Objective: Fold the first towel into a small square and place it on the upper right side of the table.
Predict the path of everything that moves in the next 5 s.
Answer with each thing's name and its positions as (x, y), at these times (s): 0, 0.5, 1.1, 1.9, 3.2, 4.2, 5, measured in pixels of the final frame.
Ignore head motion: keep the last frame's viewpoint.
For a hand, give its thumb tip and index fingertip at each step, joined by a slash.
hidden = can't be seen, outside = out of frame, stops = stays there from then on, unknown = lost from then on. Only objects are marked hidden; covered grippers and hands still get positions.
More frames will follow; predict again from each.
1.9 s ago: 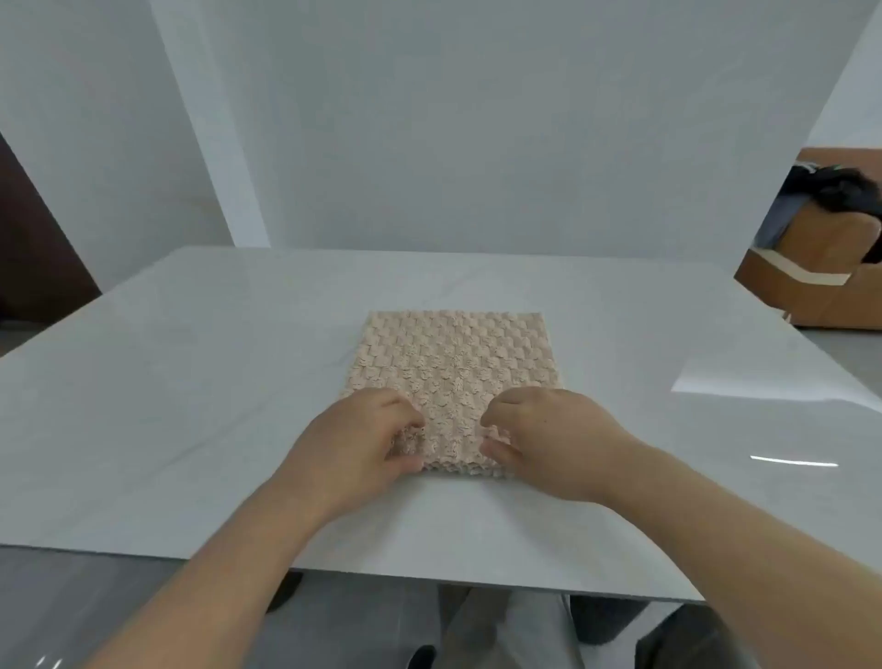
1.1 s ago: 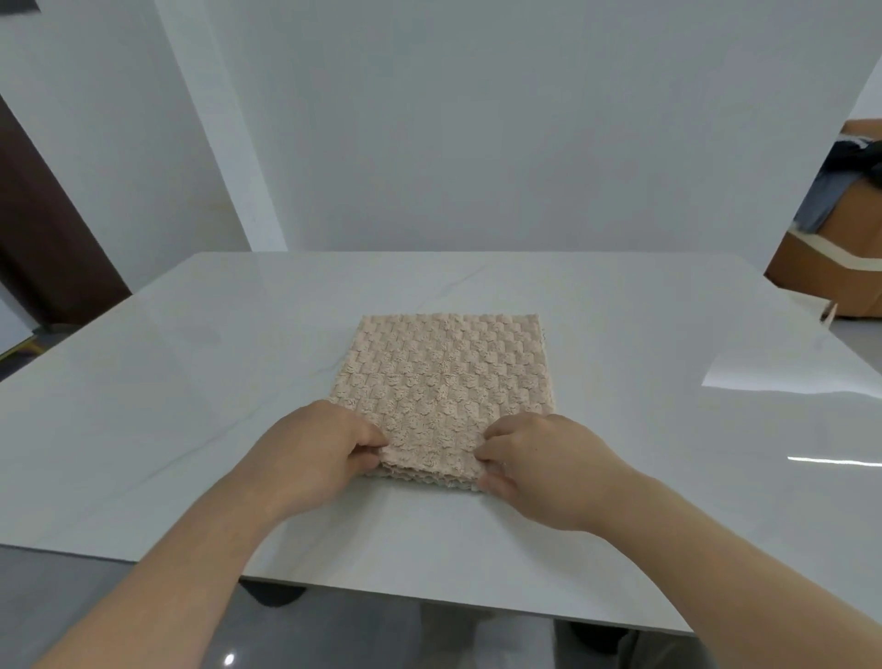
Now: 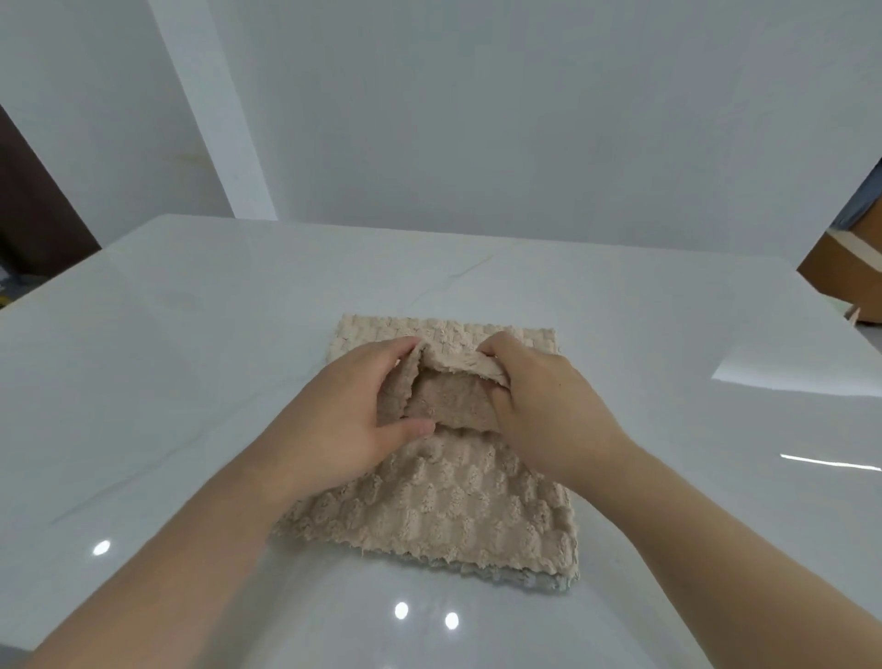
beige textured towel: (452, 375) (451, 359) (493, 331) (731, 455) (738, 447) (715, 423) (715, 408)
left hand: (438, 424)/(425, 340) (416, 368)/(426, 348) (448, 353)/(446, 341) (683, 434)/(680, 417) (642, 329)/(649, 326) (636, 310)/(627, 309) (624, 336)/(628, 330)
right hand: (490, 376)/(477, 359) (485, 396)/(492, 370) (495, 335)/(509, 278) (784, 426)/(772, 401) (803, 363)/(812, 364) (846, 349)/(848, 360) (838, 348)/(801, 330)

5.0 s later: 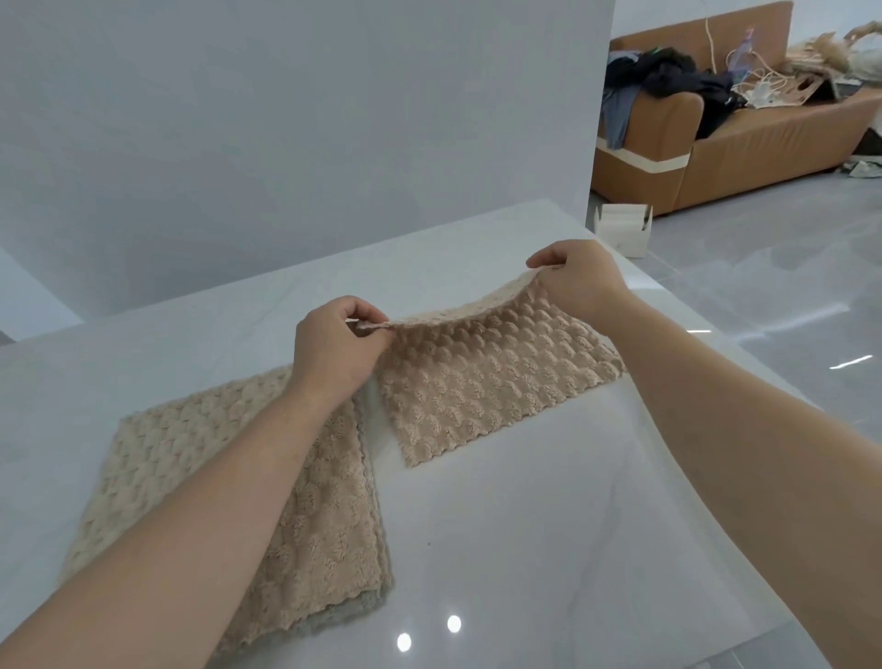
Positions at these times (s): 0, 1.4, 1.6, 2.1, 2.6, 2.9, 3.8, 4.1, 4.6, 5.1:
beige textured towel: (485, 361) (493, 413) (494, 417) (492, 420) (502, 420) (501, 403) (491, 395) stops
left hand: (388, 330)/(386, 324) (435, 450)/(429, 451) (436, 451)/(430, 457) (447, 447)/(420, 466) (456, 405)/(448, 397) (474, 372)/(462, 348) (478, 380)/(406, 355) (467, 352)/(432, 318) (462, 378)/(421, 346) (478, 373)/(415, 339)
right hand: (557, 271)/(531, 265) (610, 351)/(582, 328) (613, 353)/(582, 328) (611, 363)/(578, 338) (563, 330)/(541, 302) (497, 341)/(494, 340) (544, 318)/(562, 296) (505, 325)/(505, 288) (510, 338)/(509, 310) (582, 290)/(608, 318)

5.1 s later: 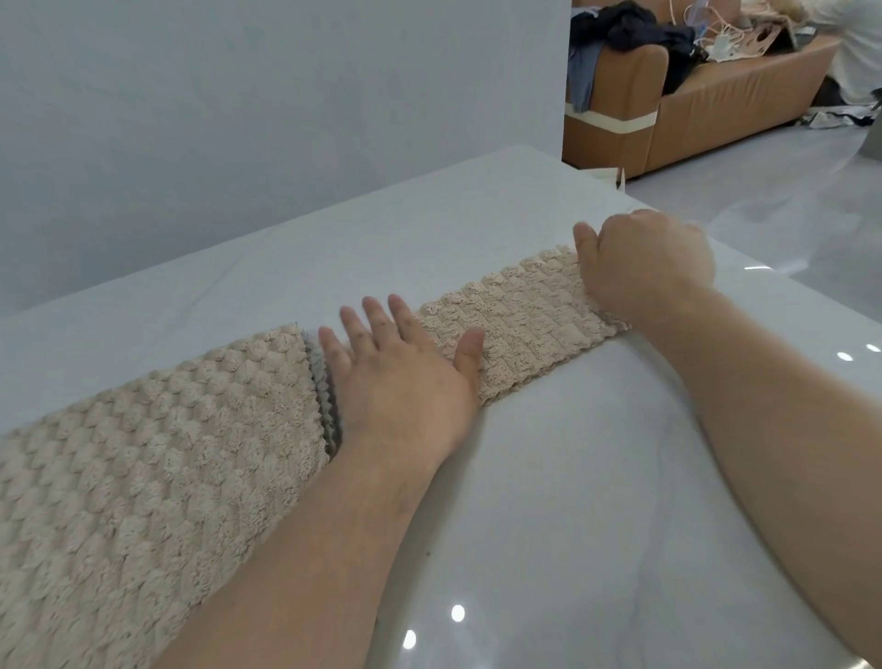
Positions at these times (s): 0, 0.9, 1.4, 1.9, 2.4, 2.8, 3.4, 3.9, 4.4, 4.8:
beige textured towel: (510, 320) (533, 311) (545, 310) (514, 352) (390, 412) (354, 414) (359, 401) (360, 395) (378, 385) (385, 386)
left hand: (472, 327)/(388, 295) (526, 348)/(466, 287) (557, 353)/(482, 295) (547, 353)/(536, 335) (402, 255)/(396, 318) (399, 332)/(400, 335) (388, 330)/(402, 329) (385, 342)/(389, 324) (378, 349)/(370, 351) (375, 358)/(366, 356)
right hand: (589, 217)/(619, 253) (558, 221)/(601, 240) (481, 218)/(505, 245) (465, 292)/(455, 269) (437, 373)/(422, 321) (444, 425)/(429, 399) (443, 441)/(428, 442) (440, 458)/(424, 451) (443, 461)/(429, 457) (437, 472)/(429, 460)

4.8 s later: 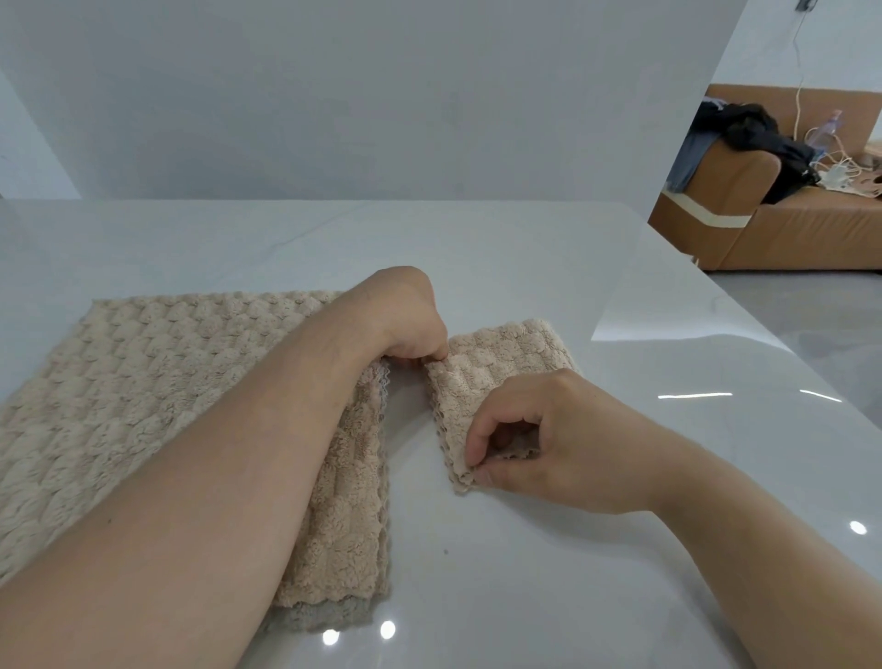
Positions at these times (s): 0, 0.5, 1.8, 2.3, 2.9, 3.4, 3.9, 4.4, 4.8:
beige textured towel: (491, 379) (509, 406) (493, 346) (507, 341) (507, 328) (507, 325) (495, 312) (487, 278) (497, 291)
left hand: (440, 352)/(430, 347) (432, 346)/(428, 351) (461, 230)/(461, 208) (504, 252)/(519, 236) (491, 250)/(479, 243) (497, 225)/(483, 212) (464, 243)/(459, 247) (433, 247)/(446, 251) (428, 231)/(411, 234)
right hand: (477, 478)/(474, 463) (532, 336)/(533, 354) (575, 300)/(569, 357) (575, 295)/(584, 337) (564, 297)/(570, 328) (559, 307)/(557, 336) (550, 302)/(535, 295) (522, 332)/(553, 266) (570, 345)/(568, 291)

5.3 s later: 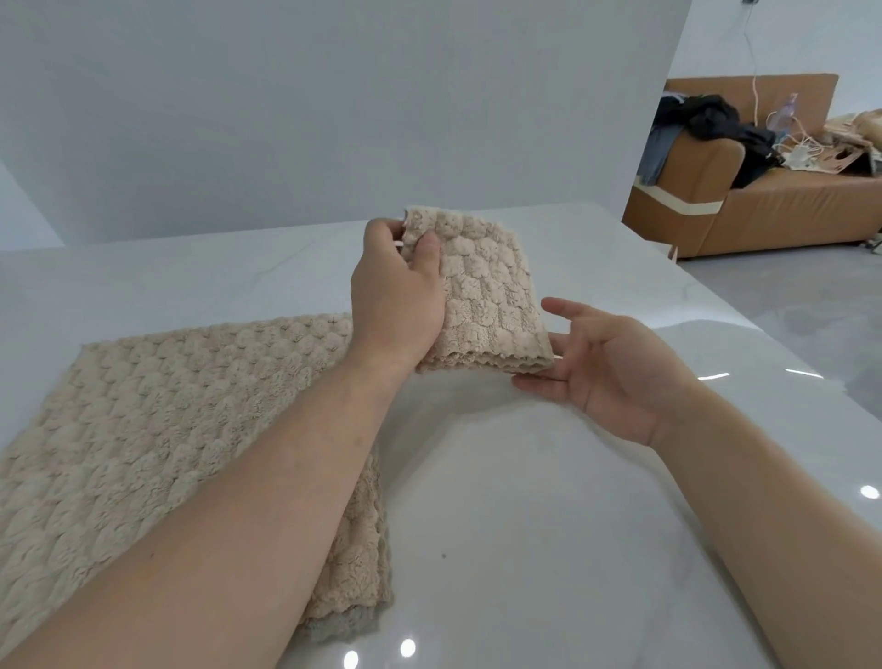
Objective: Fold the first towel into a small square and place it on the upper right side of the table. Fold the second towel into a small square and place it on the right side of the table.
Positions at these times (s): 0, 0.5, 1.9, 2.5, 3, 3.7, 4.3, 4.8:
beige textured towel: (482, 292) (535, 342) (545, 250) (536, 249) stops
left hand: (428, 229)/(415, 229) (479, 247)/(478, 293) (494, 238)/(486, 221) (503, 205)/(498, 200) (529, 240)/(506, 222) (483, 243)/(475, 220) (272, 296)/(297, 290) (117, 389)/(139, 398)
right hand: (559, 356)/(535, 306) (585, 263)/(557, 311) (563, 224)/(565, 235) (568, 195)/(567, 194) (552, 230)/(552, 227) (605, 189)/(592, 225) unknown

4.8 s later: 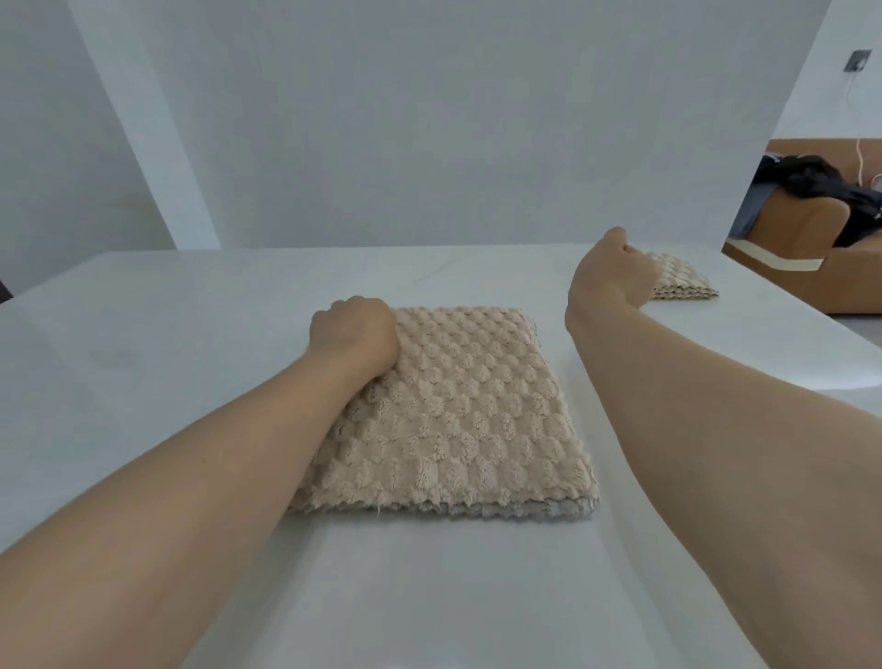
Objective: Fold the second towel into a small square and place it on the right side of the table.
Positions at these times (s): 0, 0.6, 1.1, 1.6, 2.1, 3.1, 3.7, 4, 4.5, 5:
beige textured towel: (441, 407) (436, 388) (429, 407) (432, 445) (420, 425) (469, 321) (472, 274) (464, 272) (455, 280) (442, 322)
left hand: (361, 340)/(375, 349) (382, 299)/(398, 281) (433, 290)/(433, 276) (435, 362)/(411, 362) (402, 287)/(409, 293) (473, 285)/(472, 270) (412, 282)/(425, 272) (395, 281)/(415, 258) (364, 276)/(399, 263) (366, 322)/(389, 318)
right hand: (615, 248)/(613, 270) (540, 291)/(539, 319) (463, 329)/(461, 324) (452, 353)/(474, 334) (454, 368)/(475, 336) (489, 283)/(473, 261) (520, 284)/(523, 280) (508, 281)/(515, 263) (536, 272)/(518, 255) (522, 318)/(509, 301)

